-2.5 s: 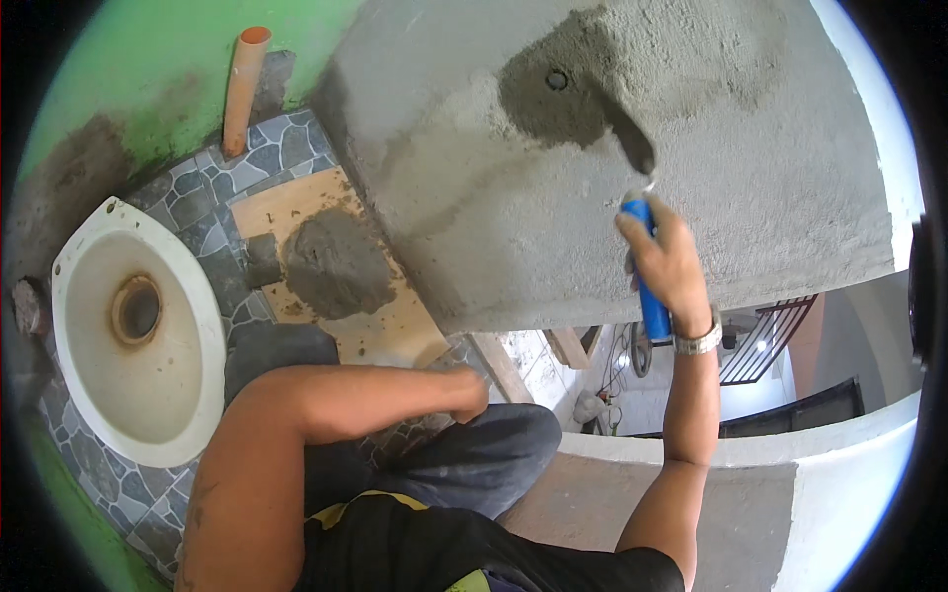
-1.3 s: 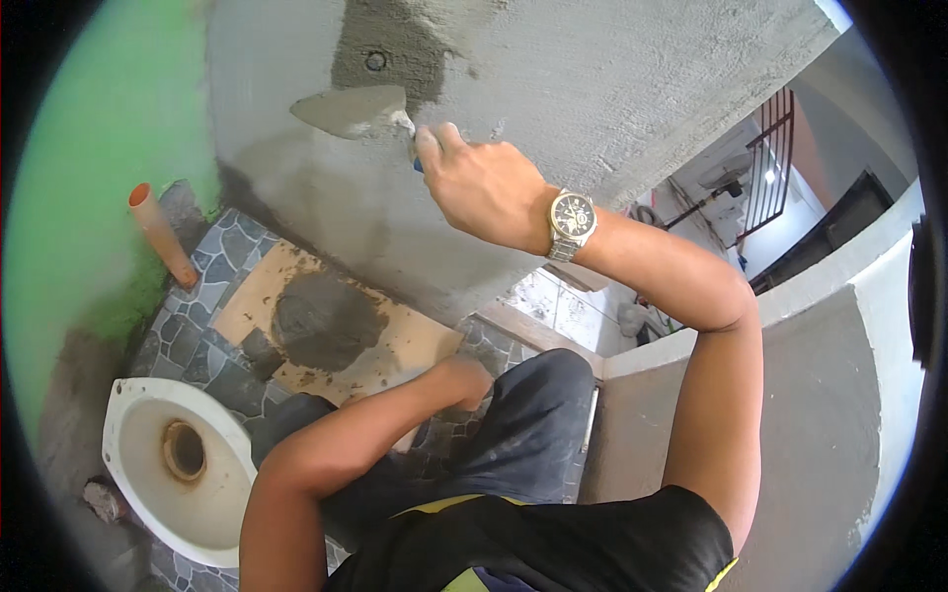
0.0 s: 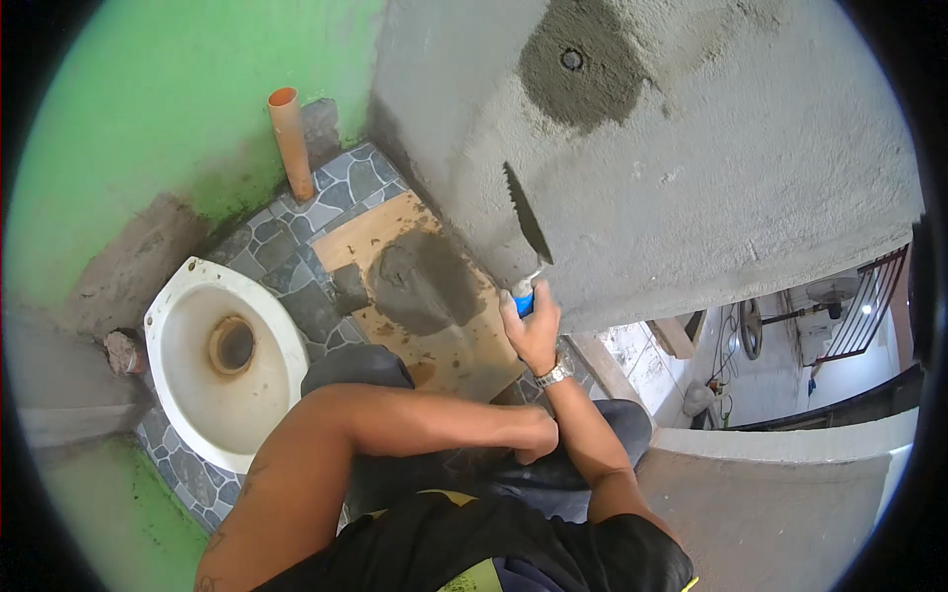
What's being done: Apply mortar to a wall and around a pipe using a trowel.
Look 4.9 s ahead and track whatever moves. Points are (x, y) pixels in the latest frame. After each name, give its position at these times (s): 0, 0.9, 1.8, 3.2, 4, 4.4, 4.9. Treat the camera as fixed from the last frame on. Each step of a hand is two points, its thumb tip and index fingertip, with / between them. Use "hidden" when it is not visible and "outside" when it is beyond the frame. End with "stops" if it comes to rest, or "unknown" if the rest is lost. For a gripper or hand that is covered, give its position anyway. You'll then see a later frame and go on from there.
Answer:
trowel with blue handle: (538, 258) (675, 50) (691, 41) (713, 13) (724, 24) (711, 26) (695, 34)
left hand: (519, 449)/(522, 444) (555, 400)/(560, 397) (557, 404)/(563, 398) (560, 400)/(567, 396) stops
right hand: (509, 291)/(525, 291) (679, 59)/(684, 79) (675, 53)/(710, 85) (709, 21)/(752, 65) (712, 23)/(749, 68) (710, 30)/(753, 68) (699, 43)/(749, 71)

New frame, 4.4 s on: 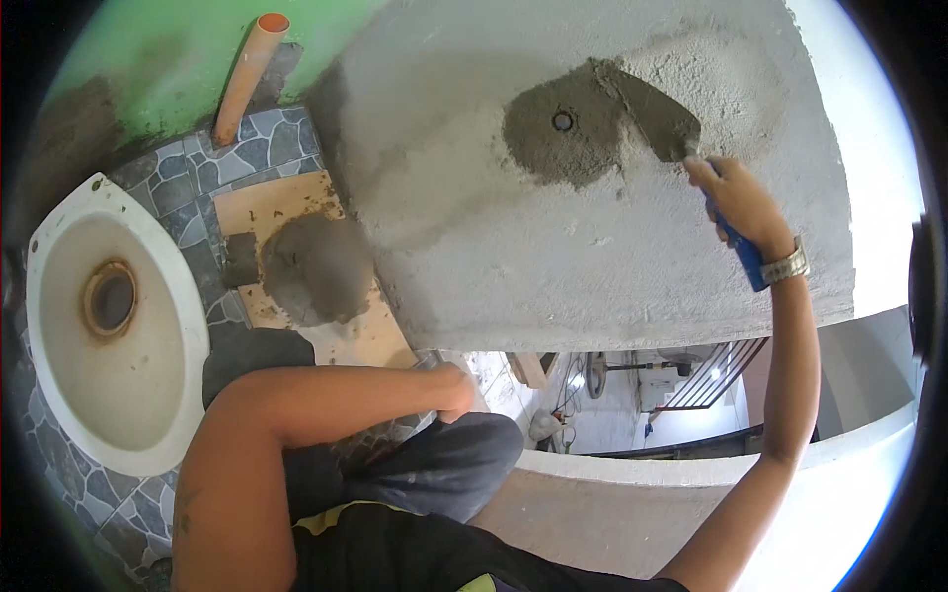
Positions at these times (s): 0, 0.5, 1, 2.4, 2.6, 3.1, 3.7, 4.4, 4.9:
trowel with blue handle: (689, 152) (673, 152) (672, 130) (349, 229) (326, 267) (370, 298) (335, 304) (331, 269) (315, 262)
left hand: (437, 409)/(443, 407) (433, 407)/(439, 405) (436, 416)/(442, 415) (438, 490)/(429, 484) (433, 490)/(426, 483) (336, 372)/(331, 354) (229, 50)/(245, 13) (285, 24)/(278, 7) (282, 17)/outside
right hand: (689, 157)/(701, 190) (674, 162)/(698, 192) (663, 136)/(680, 140) (333, 245)/(341, 244) (321, 288)/(327, 287) (340, 313)/(348, 315) (331, 324)/(336, 329) (314, 283)/(327, 286) (312, 283)/(323, 280)

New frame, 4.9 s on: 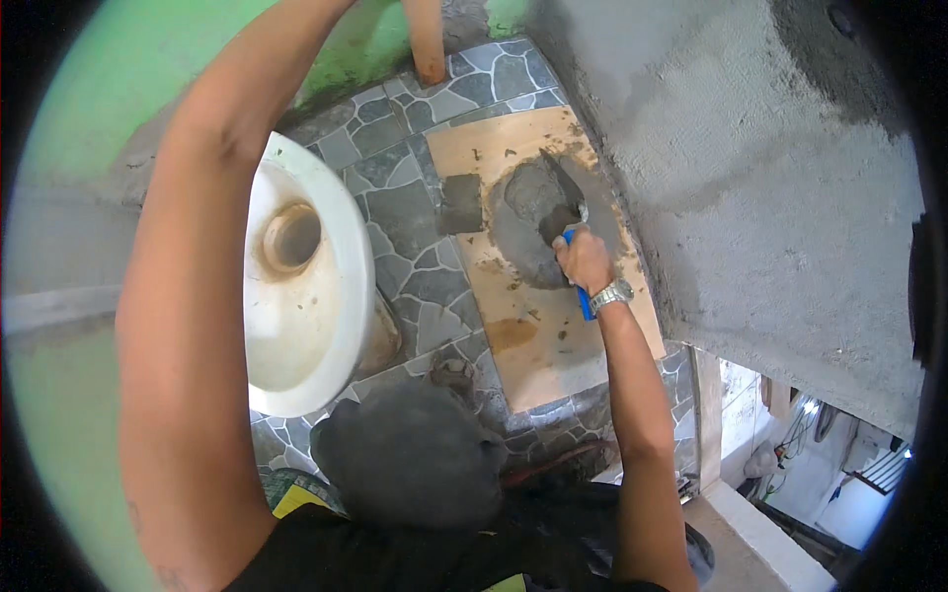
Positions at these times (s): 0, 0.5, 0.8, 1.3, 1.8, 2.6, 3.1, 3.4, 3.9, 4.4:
trowel with blue handle: (575, 218) (590, 224) stops

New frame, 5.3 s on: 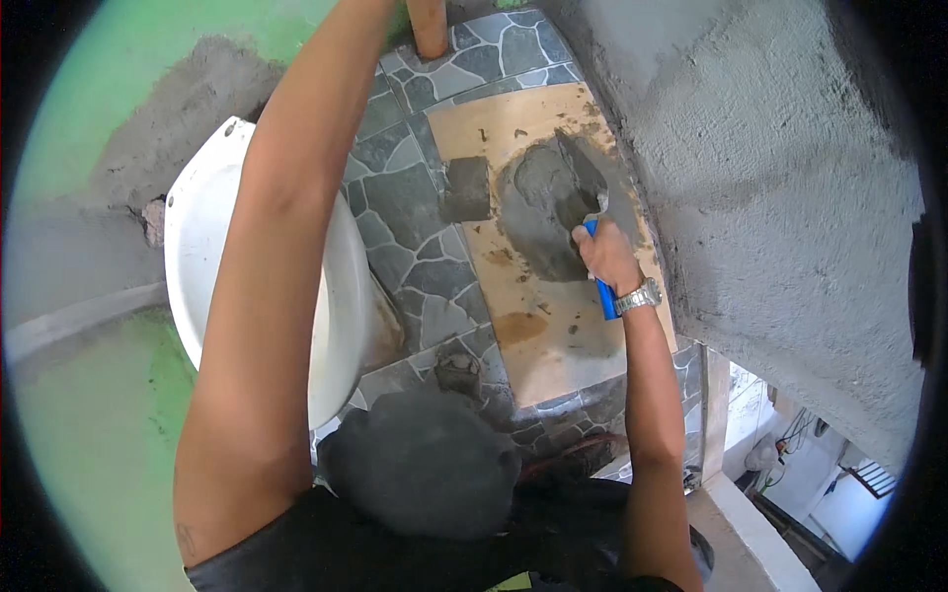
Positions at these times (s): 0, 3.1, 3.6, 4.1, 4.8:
trowel with blue handle: (595, 207) (631, 200) (614, 213) (595, 180) (572, 252)
right hand: (579, 227)/(594, 225) (639, 241)/(653, 239) (616, 253)/(632, 234) (601, 232)/(622, 224) (562, 293)/(579, 293)

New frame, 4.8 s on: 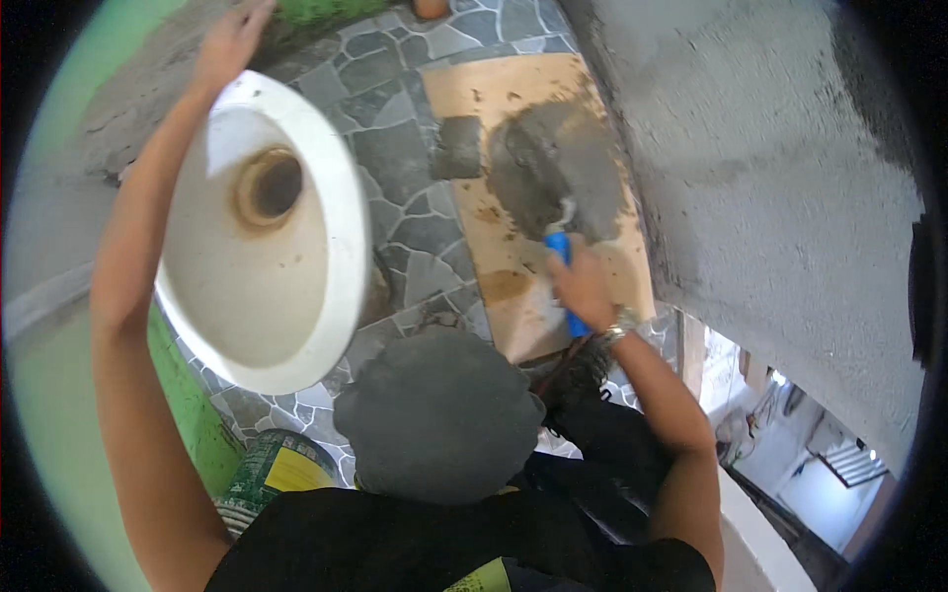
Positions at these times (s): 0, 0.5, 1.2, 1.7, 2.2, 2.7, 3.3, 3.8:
trowel with blue handle: (560, 216) (572, 224) (536, 209) (602, 210) (613, 218) (589, 257) (580, 284) (581, 286)
orange PVC pipe: (430, 7) (430, 7) (430, 7) (430, 7) (430, 7) outside stops
left hand: (268, 5)/(268, 7) (310, 4)/(304, 13) (282, 12)/(279, 32) (291, 13)/(287, 38) outside outside outside outside
right hand: (549, 255)/(564, 257) (562, 264)/(579, 246) (519, 231)/(541, 226) (582, 239)/(600, 229) (590, 246)/(609, 248) (586, 298)/(600, 286) (584, 317)/(597, 303) (582, 319)/(596, 301)

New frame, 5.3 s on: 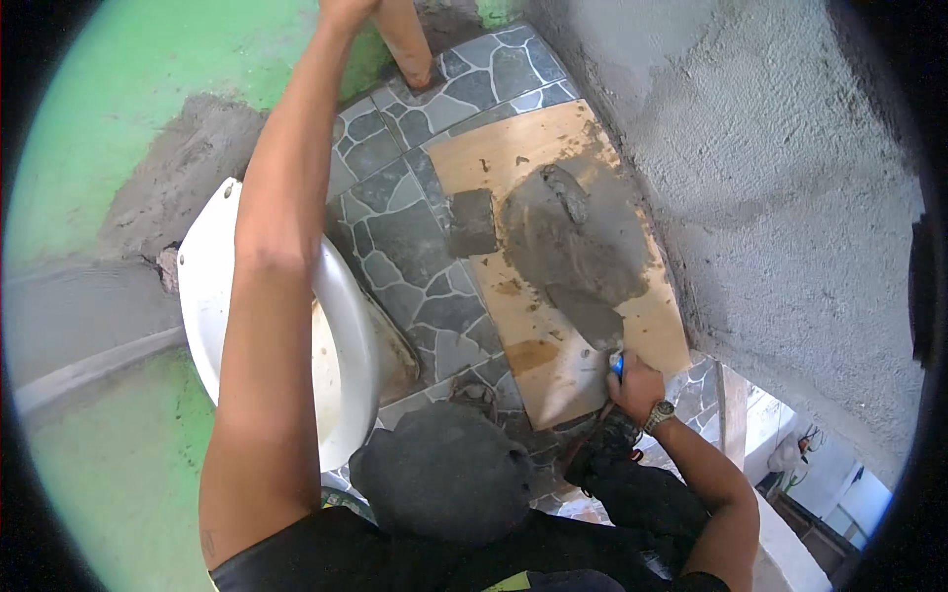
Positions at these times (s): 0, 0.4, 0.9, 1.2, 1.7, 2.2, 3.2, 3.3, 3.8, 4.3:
trowel with blue handle: (607, 339) (606, 336) (607, 337) (609, 334) (637, 281) (519, 135) (476, 92) (479, 88) (494, 84) (595, 234)
orange PVC pipe: (401, 31) (399, 33) (407, 5) (349, 33) (255, 95) (272, 119) (275, 122) (275, 120) (275, 121) (288, 136)
right hand: (611, 371)/(627, 356) (611, 372)/(625, 357) (611, 371)/(625, 356) (612, 370)/(626, 354) (615, 315)/(625, 311) (511, 171)/(527, 155) (482, 119)/(496, 102) (484, 117)/(500, 102) (496, 121)/(514, 105) (599, 255)/(613, 242)

